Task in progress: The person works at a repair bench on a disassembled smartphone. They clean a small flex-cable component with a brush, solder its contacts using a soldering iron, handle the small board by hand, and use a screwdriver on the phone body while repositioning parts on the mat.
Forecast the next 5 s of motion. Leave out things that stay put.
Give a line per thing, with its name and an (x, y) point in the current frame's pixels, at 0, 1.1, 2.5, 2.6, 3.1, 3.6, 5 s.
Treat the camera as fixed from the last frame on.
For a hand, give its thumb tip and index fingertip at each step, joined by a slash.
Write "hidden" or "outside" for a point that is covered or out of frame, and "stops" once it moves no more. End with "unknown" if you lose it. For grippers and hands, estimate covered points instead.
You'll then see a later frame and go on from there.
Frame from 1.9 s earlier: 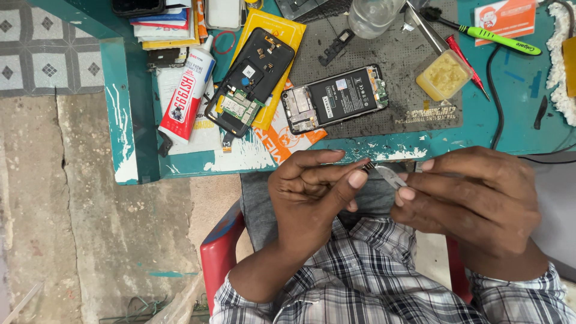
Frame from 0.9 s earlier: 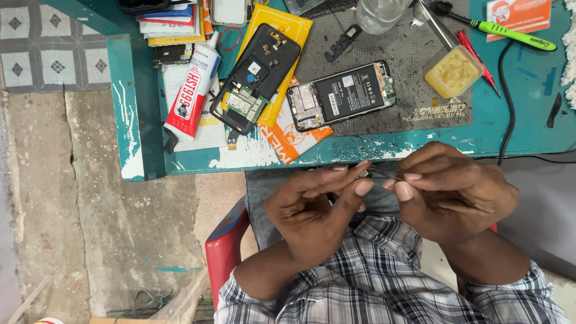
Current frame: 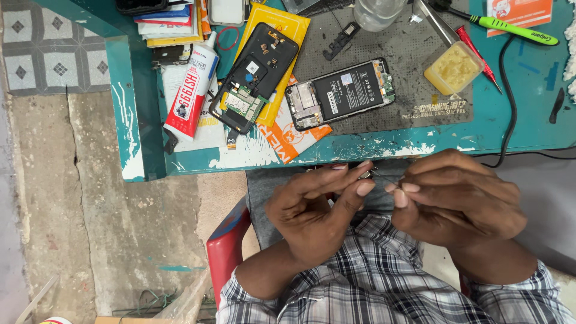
small flex-cable camera module: (367, 174) (363, 169) (314, 165) (313, 162) (352, 153) hidden (356, 127)
thin metal scalpel blade: (390, 181) (381, 172) (491, 67) (510, 51) hidden hidden (429, 152)
yellow-handled soldering iron: hidden hidden outside outside hidden hidden (339, 205)
left hand: (361, 187)/(341, 168) (355, 186)/(336, 161) (311, 174)/(290, 153) (309, 172)/(289, 151) (349, 157)/(342, 145) (359, 130)/(358, 123) (336, 215)/(336, 209)
right hand: (392, 189)/(413, 188) (378, 194)/(387, 186) (495, 69)/(499, 71) (505, 65)/(507, 66) unknown

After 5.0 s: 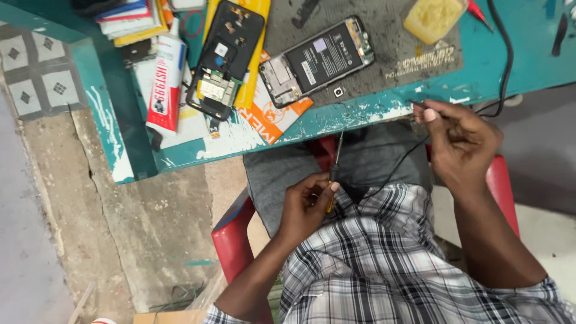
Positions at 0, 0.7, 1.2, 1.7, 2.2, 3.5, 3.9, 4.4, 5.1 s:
thin metal scalpel blade: (419, 104) (360, 127) (362, 111) (356, 115) (360, 111) (350, 125) (354, 111) (354, 114) (347, 128)
yellow-handled soldering iron: (334, 175) (333, 168) (333, 171) (334, 171) (329, 164) (330, 169) (332, 169) (327, 166) (326, 163)
left hand: (335, 186)/(335, 180) (338, 182)/(331, 174) (333, 185)/(337, 181) (329, 184)/(340, 184) (331, 181)/(326, 174) (321, 180)/(337, 189) (323, 182)/(338, 188) (329, 182)/(325, 174) (324, 181)/(320, 179)
right hand: (429, 111)/(429, 99) (374, 137)/(370, 124) (371, 128)/(364, 117) (368, 132)/(360, 120) (371, 131)/(362, 118) (367, 137)/(356, 122) (369, 132)/(357, 117) (369, 131)/(358, 117) (366, 138)/(355, 120)

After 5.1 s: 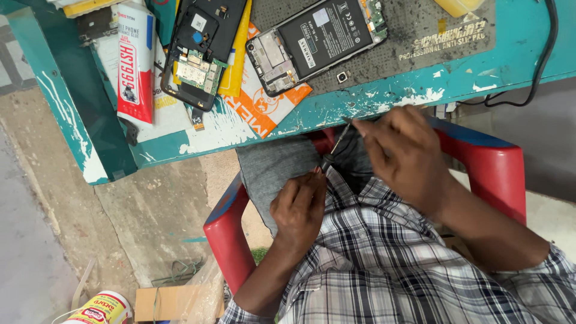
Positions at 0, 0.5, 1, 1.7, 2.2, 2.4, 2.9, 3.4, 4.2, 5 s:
small flex-cable camera module: (342, 76) (342, 76) (342, 76) (342, 76) (345, 73) (324, 70) (272, 64) (279, 64) (284, 64) (285, 64)
thin metal scalpel blade: (350, 121) (433, 65) outside outside outside outside outside hidden hidden hidden
yellow-handled soldering iron: (326, 163) (319, 163) (290, 158) (432, 144) (516, 65) (522, 49) (496, 46) (386, 84) (359, 98) (360, 98)
left hand: (322, 176)/(319, 175) (317, 177)/(309, 170) (293, 167)/(291, 154) (379, 139)/(380, 131) (344, 81)/(340, 69) (342, 79)/(339, 72) (273, 75)/(265, 63) (272, 78)/(266, 70) (276, 77)/(251, 84) (278, 78)/(251, 84)
right hand: (371, 133)/(360, 114) (483, 68)/(479, 61) outside (469, 166)/(476, 112) (554, 94)/(527, 58) (560, 78)/(534, 42) (532, 85)/(521, 41) (383, 93)/(405, 70) (350, 110)/(375, 100) (352, 111)/(376, 98)

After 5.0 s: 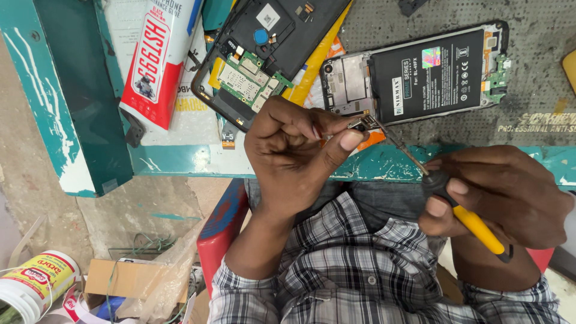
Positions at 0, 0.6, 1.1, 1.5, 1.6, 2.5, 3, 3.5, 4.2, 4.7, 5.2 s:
small flex-cable camera module: (364, 124) (365, 124) (365, 127) (365, 129) (363, 128) (361, 127) (361, 129) (349, 132) (347, 114) (348, 116) (350, 118)
yellow-handled soldering iron: (438, 184) (438, 184) (438, 181) (438, 183) (437, 183) (436, 184) (435, 186) (421, 184) (422, 178) (415, 173) (414, 168)
left hand: (348, 136)/(311, 135) (348, 136)/(312, 135) (348, 138)/(312, 139) (349, 138)/(311, 140) (348, 137)/(310, 141) (346, 137)/(305, 142) (346, 139)/(304, 143) (335, 139)/(293, 137) (333, 124)/(294, 127) (334, 125)/(294, 128) (337, 127)/(298, 128)
right hand: (424, 197)/(458, 191) (421, 199)/(456, 191) (423, 202)/(456, 188) (425, 197)/(456, 188) (424, 200)/(455, 188) (425, 193)/(453, 190) (404, 204)/(430, 186) (419, 196)/(442, 189) (415, 186)/(437, 178) (412, 181)/(428, 175) (409, 178)/(425, 171)

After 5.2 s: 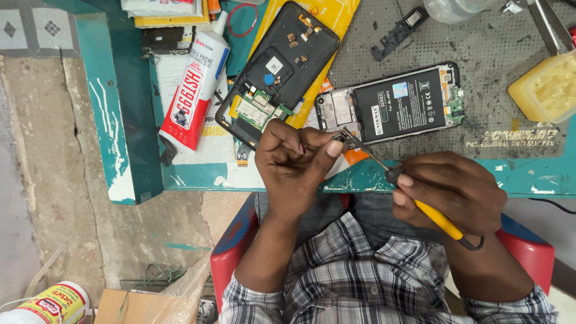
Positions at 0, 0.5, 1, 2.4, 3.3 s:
small flex-cable camera module: (342, 137) (340, 134) (343, 135) (338, 123) hidden
yellow-handled soldering iron: (396, 176) (397, 177) (398, 176) (448, 161) outside
left hand: (332, 146)/(300, 147) (331, 142)/(299, 145) (332, 144)/(300, 146) (331, 131)/(320, 116) (498, 29)/outside
right hand: (393, 185)/(405, 178) (397, 182)/(406, 178) (397, 184)/(406, 179) (449, 170)/(463, 158) outside

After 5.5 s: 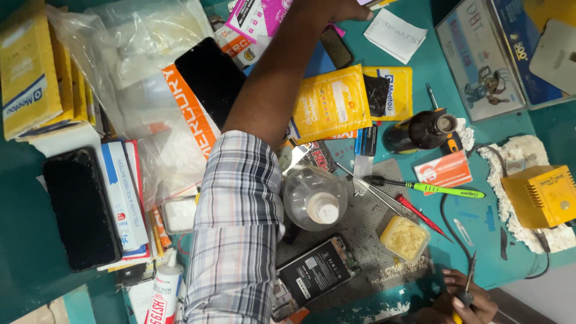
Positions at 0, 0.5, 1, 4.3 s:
yellow-handled soldering iron: (465, 297) (464, 302) outside (300, 321)
right hand: (447, 289)/(451, 272) (451, 305)/(459, 289) outside unknown

